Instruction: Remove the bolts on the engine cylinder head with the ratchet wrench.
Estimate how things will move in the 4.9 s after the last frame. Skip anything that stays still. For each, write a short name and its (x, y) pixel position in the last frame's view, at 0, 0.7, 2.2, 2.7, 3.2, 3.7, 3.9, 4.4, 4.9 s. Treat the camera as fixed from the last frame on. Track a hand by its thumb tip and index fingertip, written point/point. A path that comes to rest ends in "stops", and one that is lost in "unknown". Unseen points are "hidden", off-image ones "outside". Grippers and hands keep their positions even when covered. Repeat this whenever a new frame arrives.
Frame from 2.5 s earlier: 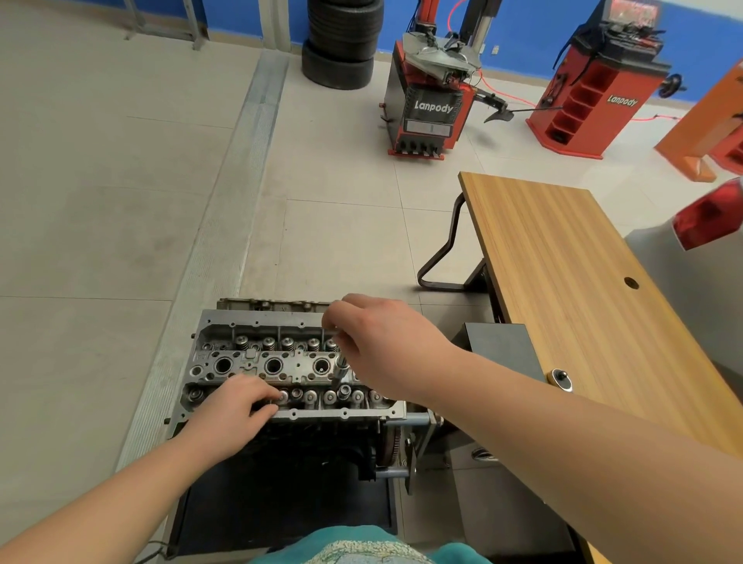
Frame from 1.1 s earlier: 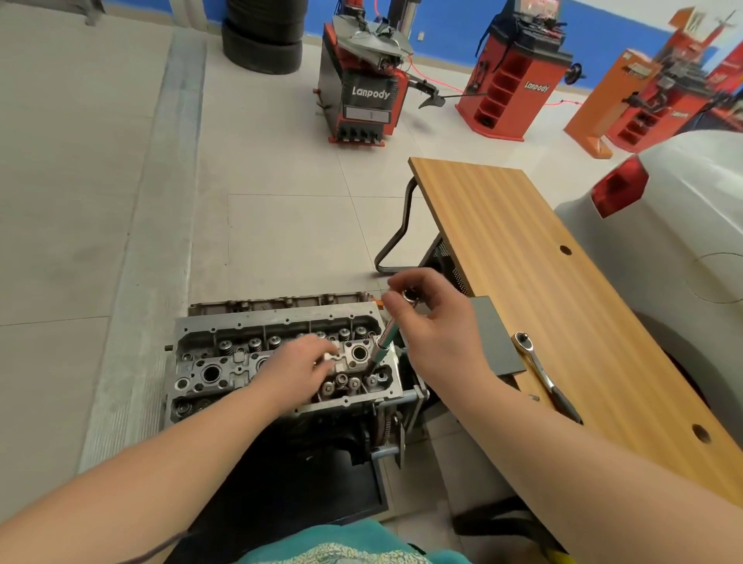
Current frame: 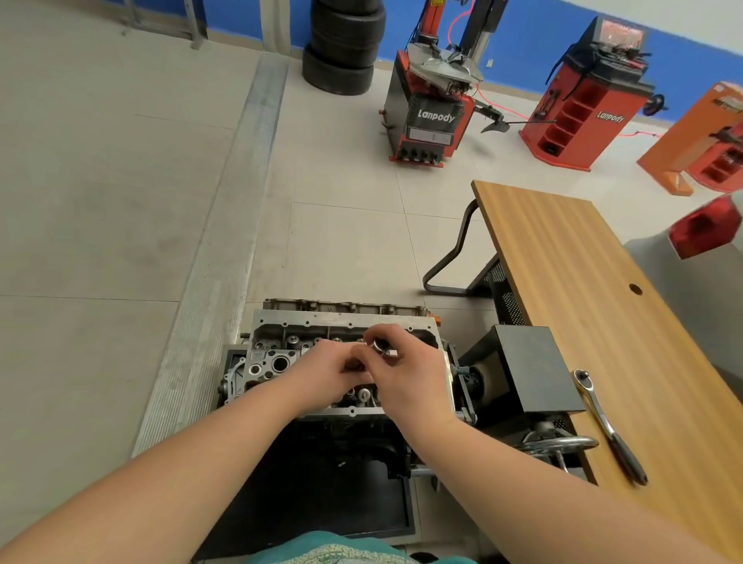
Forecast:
long chrome socket bit: (374, 355) (359, 359) (358, 357) (352, 363) (351, 363) (355, 364) (357, 366) (370, 362) (375, 360)
ratchet wrench with red and black handle: (608, 428) (608, 428) (627, 407) (622, 408) (619, 411) (637, 381) (608, 354) (456, 359) (421, 368)
left hand: (376, 372)/(381, 375) (369, 377)/(368, 370) (371, 360)/(381, 360) (363, 363)/(376, 360) (361, 362)/(374, 355) (367, 363)/(380, 363) (372, 367)/(381, 373) (382, 366)/(386, 372) (382, 365)/(381, 371)
right hand: (358, 345)/(366, 328) (371, 354)/(348, 334) (590, 398)/(593, 394) (594, 412)/(591, 404) (596, 408)/(593, 402) (586, 344)/(581, 350) (541, 302)/(520, 322) (397, 323)/(423, 372) (384, 321)/(407, 374)

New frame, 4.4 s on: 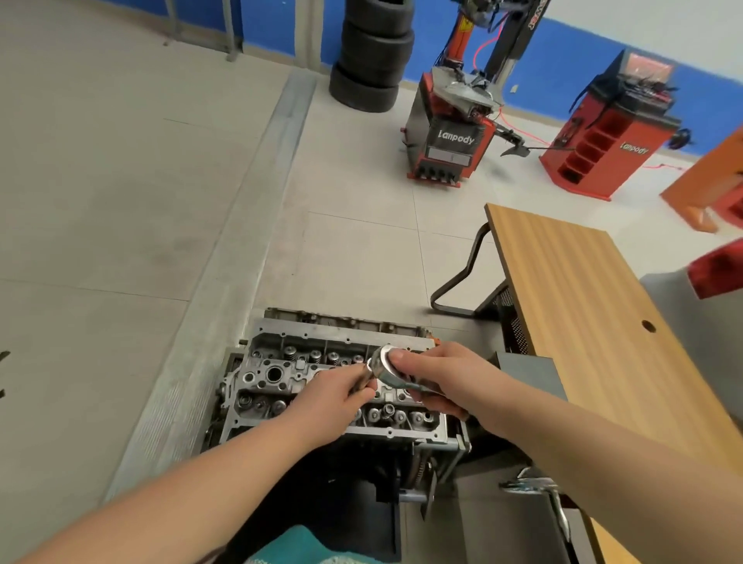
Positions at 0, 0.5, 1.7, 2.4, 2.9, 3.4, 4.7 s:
ratchet wrench with red and black handle: (435, 392) (426, 405) (428, 459) (446, 443) (464, 475) (497, 481) (482, 385)
left hand: (374, 386)/(377, 393) (374, 386)/(373, 391) (371, 392)/(371, 398) (362, 383)/(384, 348) (388, 323)/(394, 349) (380, 326)/(392, 358) (366, 381)/(388, 361)
right hand: (389, 346)/(412, 397) (376, 343)/(395, 398) (379, 410)/(373, 375) (393, 383)/(388, 365) (399, 388)/(384, 415) (387, 398)/(405, 428) (384, 383)/(385, 353)

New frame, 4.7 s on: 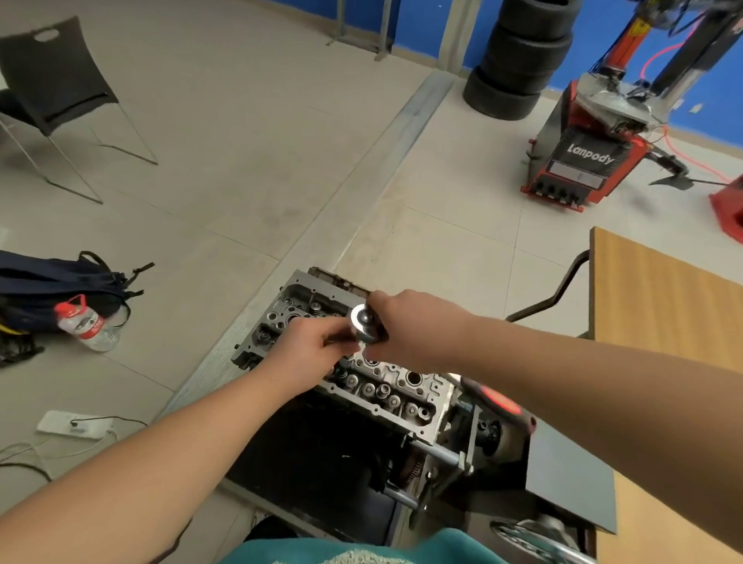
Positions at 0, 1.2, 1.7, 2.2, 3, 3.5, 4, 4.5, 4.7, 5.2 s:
ratchet wrench with red and black handle: (441, 369) (429, 348) (553, 486) outside (630, 563) (629, 498) stops
left hand: (355, 344)/(374, 327) (365, 354)/(375, 338) (364, 351)/(370, 348) (363, 344)/(366, 347) (363, 341)/(363, 340) (361, 344)/(363, 348) (341, 351)/(349, 353) (343, 353)/(338, 348) (350, 350)/(361, 346) (351, 348)/(350, 351)
right hand: (362, 346)/(375, 319) (350, 313)/(343, 313) (510, 396)/(514, 382) (664, 536)/(647, 492) (626, 506)/(636, 473) (602, 396)/(604, 383) (332, 321)/(347, 322) (329, 319)/(358, 331) (363, 340)/(345, 330) (347, 331)/(339, 323)

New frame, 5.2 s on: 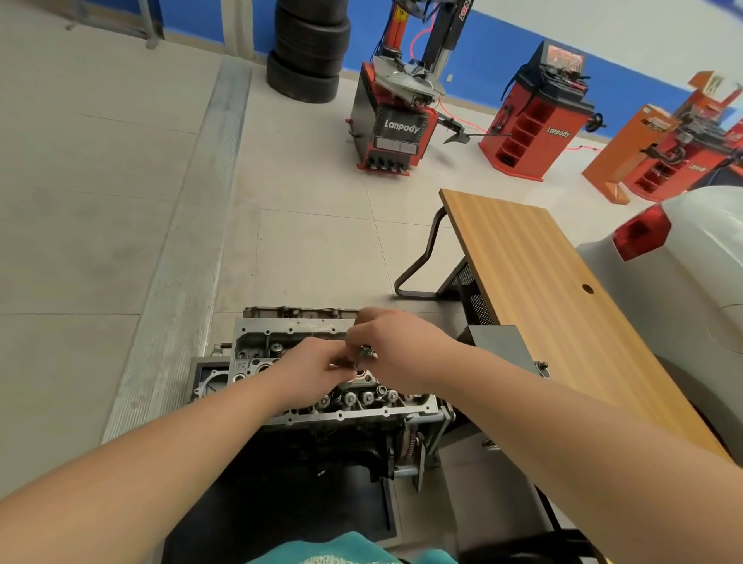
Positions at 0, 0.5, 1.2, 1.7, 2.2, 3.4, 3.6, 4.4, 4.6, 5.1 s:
right hand: (365, 357)/(351, 354) (342, 356)/(350, 342) (370, 353)/(349, 354) (342, 367)/(345, 355) (348, 345)/(368, 346) (350, 347)/(373, 350) (358, 361)/(340, 356) (363, 358)/(351, 363) (351, 342)/(366, 342) (371, 350)/(351, 352)

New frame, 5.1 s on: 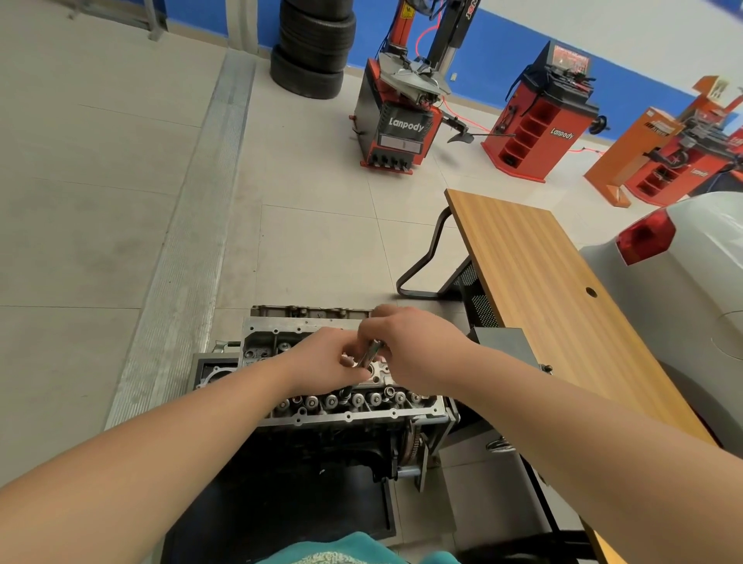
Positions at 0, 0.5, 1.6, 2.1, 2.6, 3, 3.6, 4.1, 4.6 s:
long chrome socket bit: (368, 355) (372, 354) (369, 350) (322, 320) (298, 330) (297, 354) (303, 355) (291, 351) (276, 359)
ratchet wrench with red and black handle: (547, 370) (547, 370) (547, 370) (547, 370) (547, 370) (547, 370) (547, 370) (617, 403) (620, 406)
left hand: (369, 374)/(372, 367) (370, 371)/(370, 370) (377, 373)/(368, 363) (335, 334)/(330, 325) (313, 343)/(308, 334) (308, 365)/(304, 364) (315, 366)/(315, 365) (306, 357)/(304, 355) (295, 361)/(291, 355)
right hand: (384, 353)/(364, 354) (362, 362)/(351, 355) (386, 365)/(382, 368) (343, 397)/(353, 395) (345, 388)/(354, 394) (376, 384)/(378, 391) (500, 354)/(498, 362) (561, 389)/(567, 386) (563, 408)/(564, 411)

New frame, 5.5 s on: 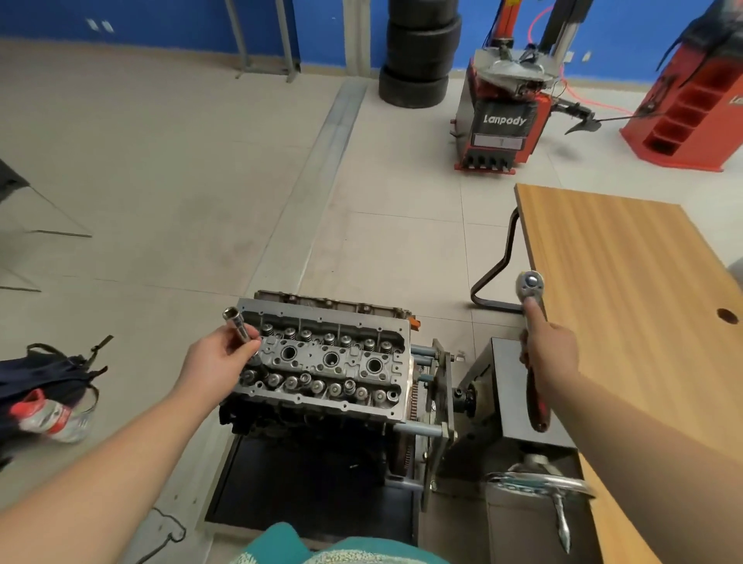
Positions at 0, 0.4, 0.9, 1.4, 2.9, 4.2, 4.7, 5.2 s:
long chrome socket bit: (243, 334) (250, 335) (253, 340) (245, 331) (253, 323) hidden hidden hidden
ratchet wrench with red and black handle: (535, 351) (285, 301) (253, 349) (244, 363) (231, 389) (239, 371) (264, 304) (261, 294)
left hand: (258, 341)/(259, 337) (260, 346)/(260, 345) (264, 351)/(256, 351) (261, 334)/(272, 314) (260, 344)/(261, 339) (260, 345)/(269, 345) (263, 346)/(269, 344) (260, 348)/(262, 345)
right hand: (527, 300)/(520, 339) (291, 248)/(276, 278) (232, 281)/(259, 340) (222, 302)/(248, 345) (242, 296)/(234, 339) (235, 295)/(240, 340) (232, 299)/(260, 327) (230, 296)/(257, 312)

